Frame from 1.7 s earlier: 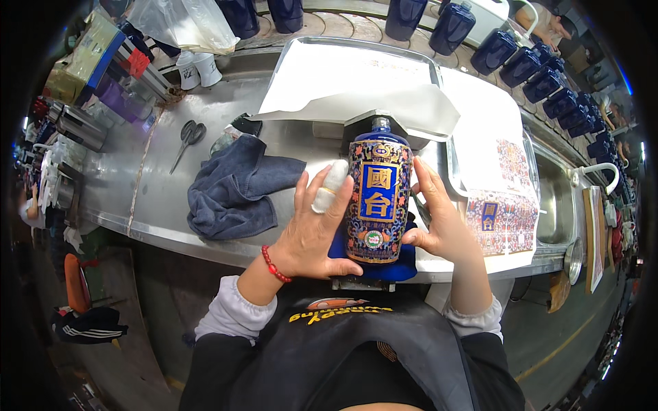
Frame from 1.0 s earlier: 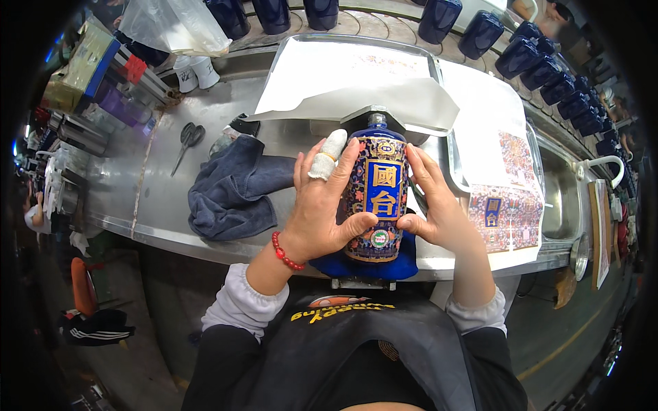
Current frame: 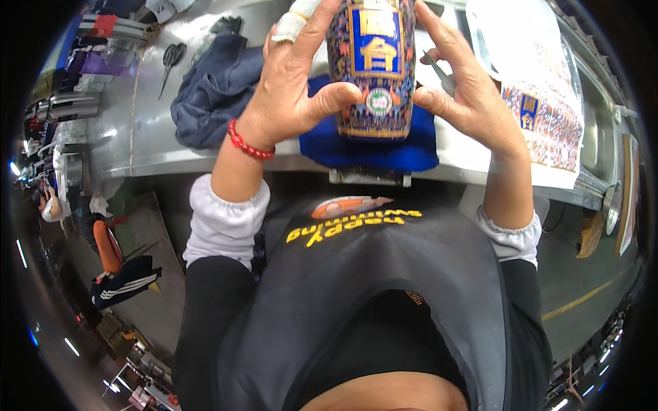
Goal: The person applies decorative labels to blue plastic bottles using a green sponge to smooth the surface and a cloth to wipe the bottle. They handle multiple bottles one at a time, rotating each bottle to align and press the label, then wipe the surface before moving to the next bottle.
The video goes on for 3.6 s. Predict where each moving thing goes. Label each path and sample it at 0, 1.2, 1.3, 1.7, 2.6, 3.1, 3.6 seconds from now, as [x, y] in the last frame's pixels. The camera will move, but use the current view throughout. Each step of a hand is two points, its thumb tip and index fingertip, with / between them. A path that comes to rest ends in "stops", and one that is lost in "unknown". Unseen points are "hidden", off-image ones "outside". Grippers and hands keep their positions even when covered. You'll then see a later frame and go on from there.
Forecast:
flat green smoothing scraper: [440, 74] [430, 73] [432, 72] [431, 72] hidden hidden [435, 102]
left hand: [362, 106]/outside [366, 95]/outside [365, 96]/[322, 1] [363, 89]/outside [355, 119]/[332, 13] [358, 117]/[331, 12] [351, 132]/[327, 19]
right hand: [401, 104]/[413, 2] [395, 109]/[410, 8] [395, 113]/[411, 8] [403, 103]/[412, 10] [399, 121]/[410, 45] [408, 118]/[413, 52] [399, 136]/[412, 45]

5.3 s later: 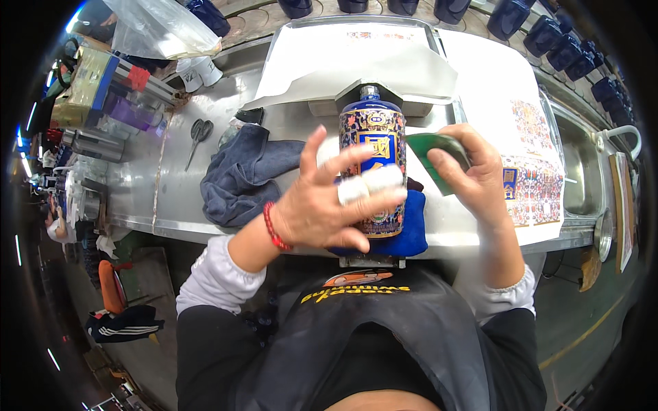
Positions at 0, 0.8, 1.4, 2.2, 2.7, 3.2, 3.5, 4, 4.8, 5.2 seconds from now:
left hand: [372, 249]/[394, 186] [395, 261]/[410, 209] [388, 238]/[360, 133] [395, 172]/[380, 108] [393, 171]/[379, 106] [393, 173]/[377, 106] [387, 231]/[375, 144] [390, 261]/[386, 206] [384, 246]/[361, 178] [386, 245]/[367, 179]
right hand: [429, 149]/[431, 141] [445, 130]/[441, 128] [433, 142]/[428, 139] [419, 155]/[399, 114] [416, 152]/[396, 113] [422, 148]/[397, 110] [433, 166]/[418, 131] [433, 195]/[424, 163] [397, 201]/[405, 158] [402, 208]/[408, 170]

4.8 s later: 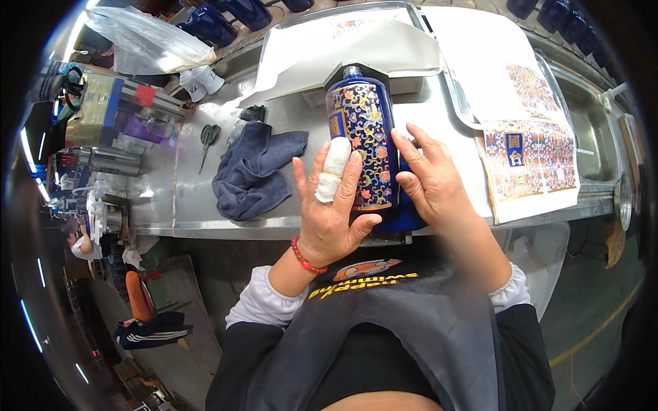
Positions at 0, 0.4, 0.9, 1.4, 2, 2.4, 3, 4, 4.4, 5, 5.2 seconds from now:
flat green smoothing scraper: hidden hidden [385, 126] [429, 156] [388, 177] [426, 182] [434, 148] [395, 205] [401, 221] [387, 215] [399, 204]
left hand: [384, 221]/[354, 156] [385, 218]/[359, 155] [386, 225]/[366, 170] [381, 223]/[365, 177] [372, 215]/[346, 170] [375, 214]/[337, 160] [408, 201]/[396, 117] [362, 208]/[325, 136] [357, 203]/[331, 131] [369, 208]/[324, 135] [369, 209]/[329, 141]
right hand: [393, 175]/[394, 130] [401, 182]/[398, 141] [388, 115]/[389, 99] [431, 143]/[426, 126] [393, 168]/[394, 140] [421, 167]/[422, 148] [436, 138]/[433, 122] [416, 207]/[396, 199] [415, 229]/[398, 217] [410, 232]/[390, 224] [414, 225]/[393, 211]

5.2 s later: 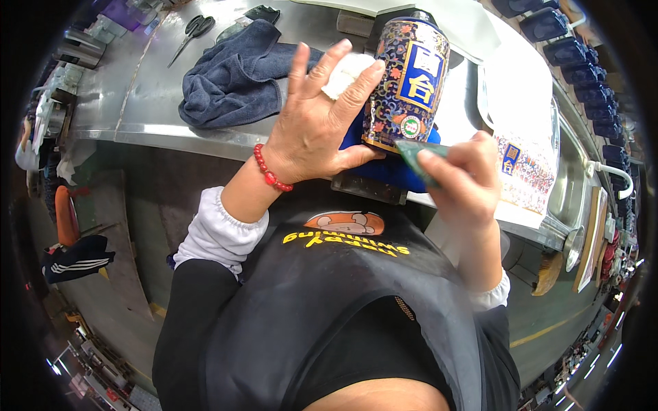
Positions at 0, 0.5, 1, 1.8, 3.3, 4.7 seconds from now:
flat green smoothing scraper: [421, 160] [415, 172] [398, 177] [461, 47] [470, 86] [444, 119]
left hand: [374, 155]/[371, 66] [368, 136]/[362, 71] [370, 150]/[355, 69] [380, 154]/[373, 66] [426, 91]/[418, 36] [375, 144]/[357, 67]
right hand: [423, 187]/[419, 165] [422, 190]/[415, 171] [415, 199]/[406, 182] [441, 63]/[438, 45] [472, 66]/[466, 64] [454, 104]/[447, 98]

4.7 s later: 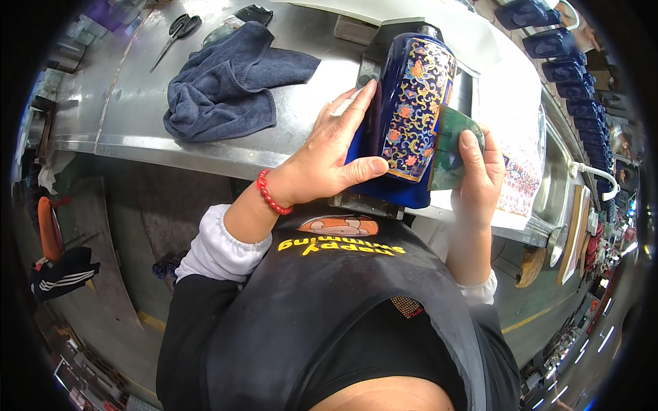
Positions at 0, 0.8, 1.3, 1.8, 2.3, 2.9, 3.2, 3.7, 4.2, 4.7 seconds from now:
blue bottle with ornate label: [411, 106] [413, 105] [412, 105] [414, 108] [419, 111] stops
flat green smoothing scraper: [454, 147] [455, 149] [456, 150] [457, 155] [459, 167] [446, 195] [439, 201] [438, 204] [437, 206] [434, 178]
left hand: [388, 174]/[369, 84] [381, 141]/[371, 85] [382, 134]/[372, 87] [386, 147]/[371, 87] [394, 168]/[374, 87] [380, 165]/[379, 95] [375, 161]/[382, 95] [379, 162]/[387, 96] [377, 161]/[384, 99] [385, 183]/[418, 171]
right hand: [466, 134]/[459, 124] [466, 138]/[461, 130] [467, 142]/[463, 132] [470, 149]/[466, 132] [470, 157]/[468, 143] [449, 183]/[452, 162] [441, 191]/[444, 169] unknown

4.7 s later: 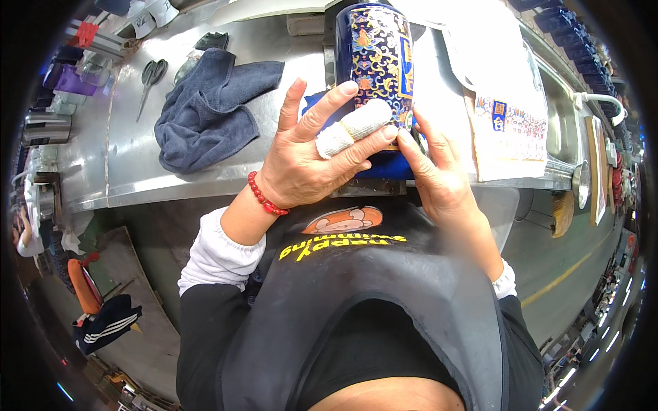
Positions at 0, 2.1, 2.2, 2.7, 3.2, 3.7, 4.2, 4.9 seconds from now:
flat green smoothing scraper: [419, 139] [438, 153] [438, 151] [439, 146] [436, 147] [431, 152] [423, 150] [423, 150]
left hand: [365, 156]/[391, 133] [370, 149]/[321, 77] [368, 150]/[321, 76] [379, 160]/[342, 71] [377, 144]/[337, 65] [373, 138]/[333, 65] [374, 190]/[363, 139] [382, 201]/[351, 131]
right hand: [416, 166]/[392, 133] [426, 162]/[433, 148] [427, 160]/[433, 149] [429, 155]/[434, 143] [428, 153]/[432, 138] [424, 148]/[424, 136] [419, 139]/[417, 129] [417, 137]/[414, 130]

